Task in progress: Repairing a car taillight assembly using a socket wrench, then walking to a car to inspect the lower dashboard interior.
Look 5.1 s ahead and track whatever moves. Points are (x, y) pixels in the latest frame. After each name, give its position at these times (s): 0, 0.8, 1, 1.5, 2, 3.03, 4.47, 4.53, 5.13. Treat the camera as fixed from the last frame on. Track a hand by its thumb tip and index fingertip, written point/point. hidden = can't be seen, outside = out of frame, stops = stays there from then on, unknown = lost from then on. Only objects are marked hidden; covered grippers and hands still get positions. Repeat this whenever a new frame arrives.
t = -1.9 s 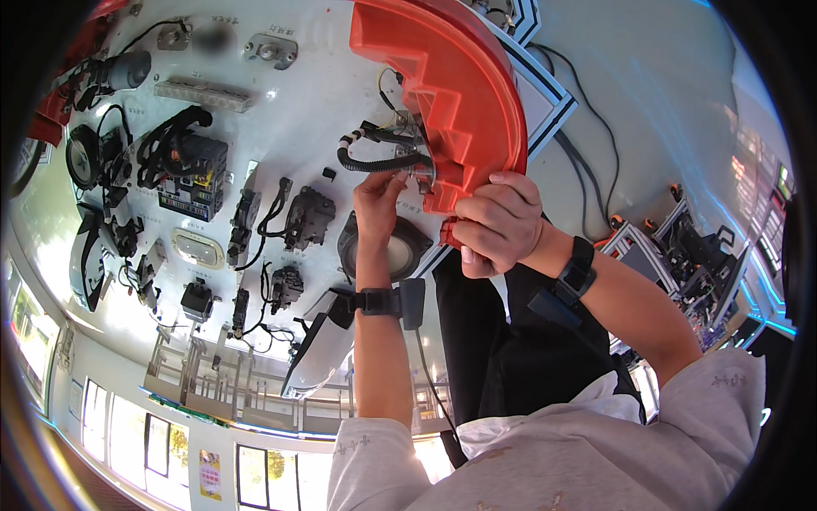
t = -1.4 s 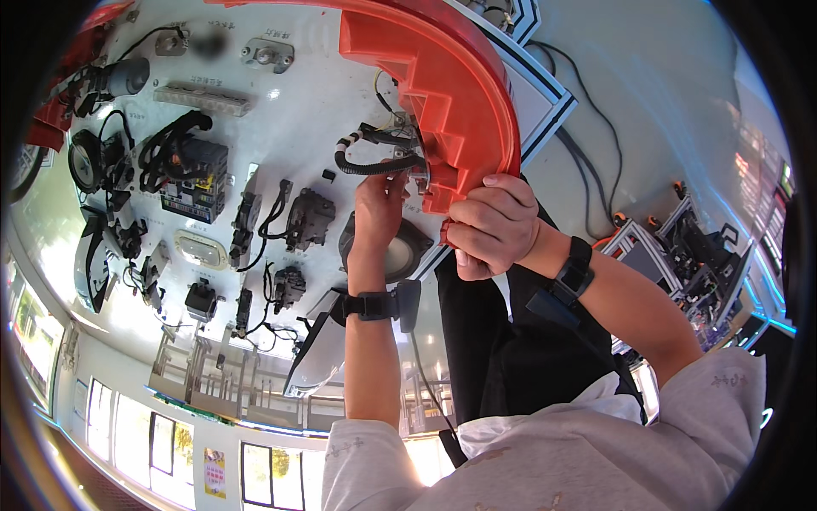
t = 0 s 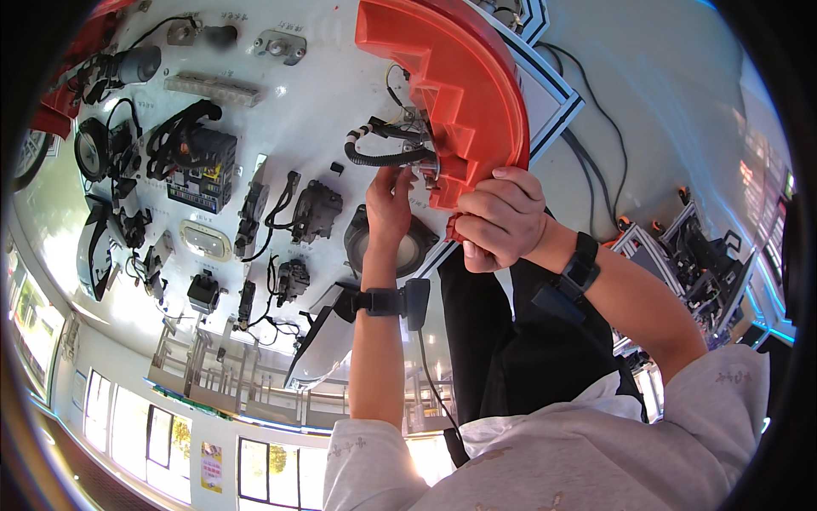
red taillight assembly: (467, 102) (471, 108) (472, 109) (470, 111) (465, 108) (437, 114) (389, 147) (387, 146) (403, 126)
small metal socket wrench: hidden hidden hidden hidden hidden (438, 160) (443, 154) (442, 156) (422, 179)
left hand: (407, 165)/(408, 166) (408, 167)/(409, 165) (411, 167)/(413, 164) (409, 164)/(408, 161) (410, 165)/(409, 166) (418, 154)/(420, 158) (418, 150)/(424, 137) (418, 150)/(425, 137) (422, 165)/(426, 145)
right hand: (472, 229)/(473, 218) (472, 223)/(475, 218) (472, 224)/(475, 219) (472, 225)/(474, 219) (471, 227)/(473, 219) (471, 232)/(471, 219) (404, 227)/(403, 217) (409, 236)/(408, 225) (454, 122)/(436, 126)

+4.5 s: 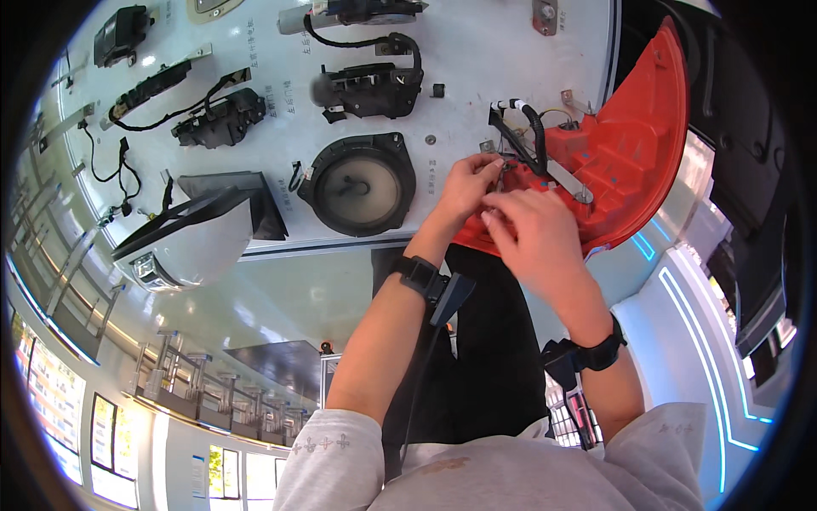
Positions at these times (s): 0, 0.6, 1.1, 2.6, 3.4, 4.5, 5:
red taillight assembly: (615, 169) (613, 169) (613, 179) hidden (587, 181) hidden (574, 175)
small metal socket wrench: (500, 178) (480, 175) (471, 164) (484, 166) (480, 166) (479, 170) (467, 161)
left hand: (498, 157)/(501, 154) (507, 171)/(500, 160) (485, 170)/(486, 156) (484, 158)/(487, 153) (482, 164)/(482, 159) (489, 162)/(478, 166) (474, 162)/(463, 156)
right hand: (499, 208)/(501, 200) (625, 197)/(621, 188) (617, 212)/(617, 211) unknown

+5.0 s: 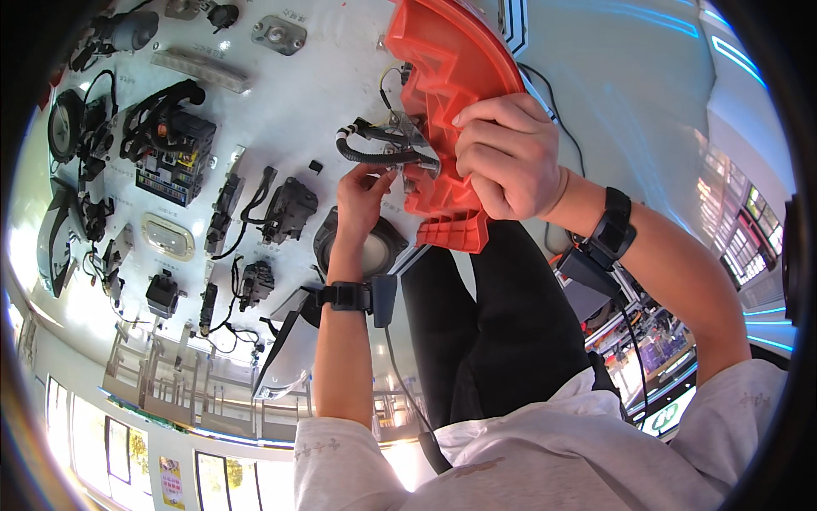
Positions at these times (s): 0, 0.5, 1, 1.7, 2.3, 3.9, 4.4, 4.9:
red taillight assembly: (449, 112) (454, 107) (430, 65) (430, 47) (437, 52) (499, 152) stops
left hand: (393, 168)/(387, 166) (390, 170)/(391, 164) (397, 143)/(394, 152) (384, 143)/(379, 142) (392, 143)/(386, 147) (479, 277)/(477, 275) (532, 208)/(526, 198) (655, 60)/(644, 59)
right hand: (479, 159)/(484, 159) (472, 171)/(482, 169) (457, 146)/(456, 143) (456, 147)/(458, 144) (461, 150)/(463, 148) (650, 234)/(648, 233) (648, 165)/(646, 159) unknown

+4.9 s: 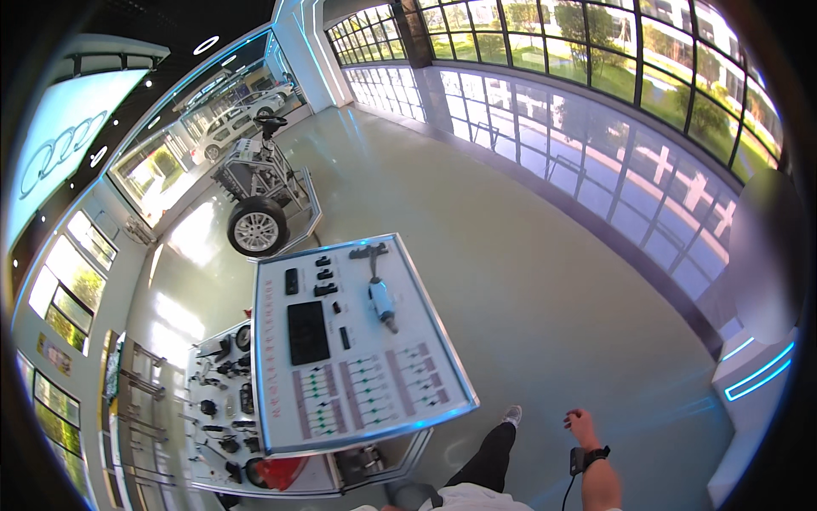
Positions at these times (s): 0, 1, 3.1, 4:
left hand: (409, 491)/(409, 491) (499, 281)/(495, 283) (411, 101)/(410, 104) (387, 85)/(387, 86)
right hand: (573, 415)/(570, 415) (550, 207)/(550, 210) (432, 78)/(432, 80) (414, 70)/(414, 72)

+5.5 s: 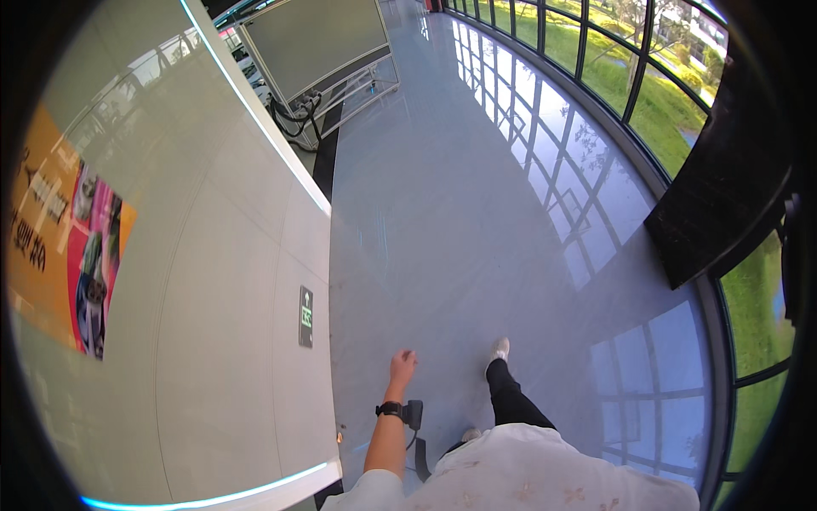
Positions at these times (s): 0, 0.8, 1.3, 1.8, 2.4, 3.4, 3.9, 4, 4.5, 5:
left hand: (413, 351)/(413, 352) (408, 173)/(406, 177) (404, 104)/(401, 107) (409, 62)/(408, 65) (406, 50)/(405, 53) (382, 33)/(382, 35) (368, 28)/(369, 29) (363, 22)/(363, 23) (357, 26)/(357, 27) (342, 21)/(343, 22)
right hand: (595, 479)/(598, 480) (552, 161)/(552, 165) (512, 94)/(512, 97) (490, 54)/(492, 56) (446, 23)/(446, 24) (421, 21)/(421, 23) (412, 18)/(413, 18) (411, 18)/(412, 18) (375, 15)/(375, 16) (375, 16)/(376, 17)

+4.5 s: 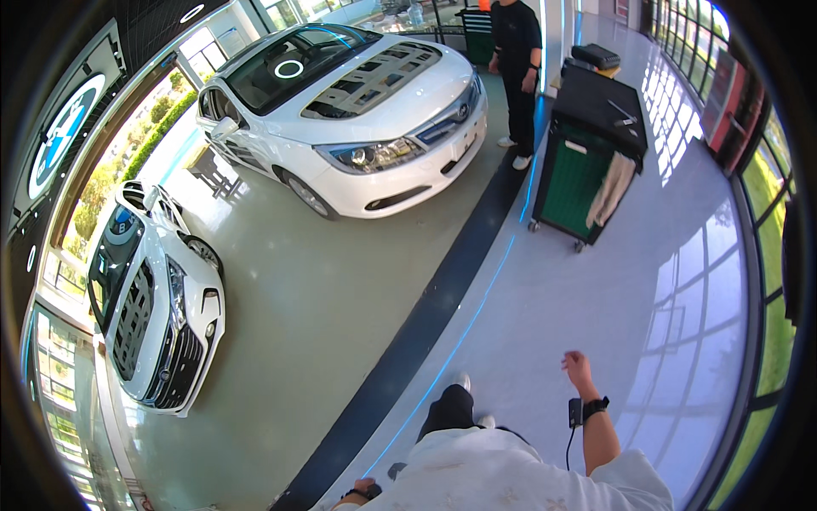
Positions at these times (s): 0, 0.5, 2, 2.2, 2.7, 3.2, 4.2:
white car driver's door: hidden hidden (350, 38) (350, 38) (350, 38) (350, 38) (330, 48)
left hand: (379, 478)/(378, 478) (427, 217)/(426, 225) (450, 104)/(452, 108) (484, 88)/(485, 90) (442, 52)/(443, 56) (400, 32)/(399, 34) (322, 58)/(319, 61)
right hand: (567, 354)/(563, 354) (585, 283)/(581, 287) (500, 70)/(501, 73) (491, 62)/(491, 65) (463, 36)/(463, 38) (466, 40)/(468, 41) (389, 30)/(391, 30)

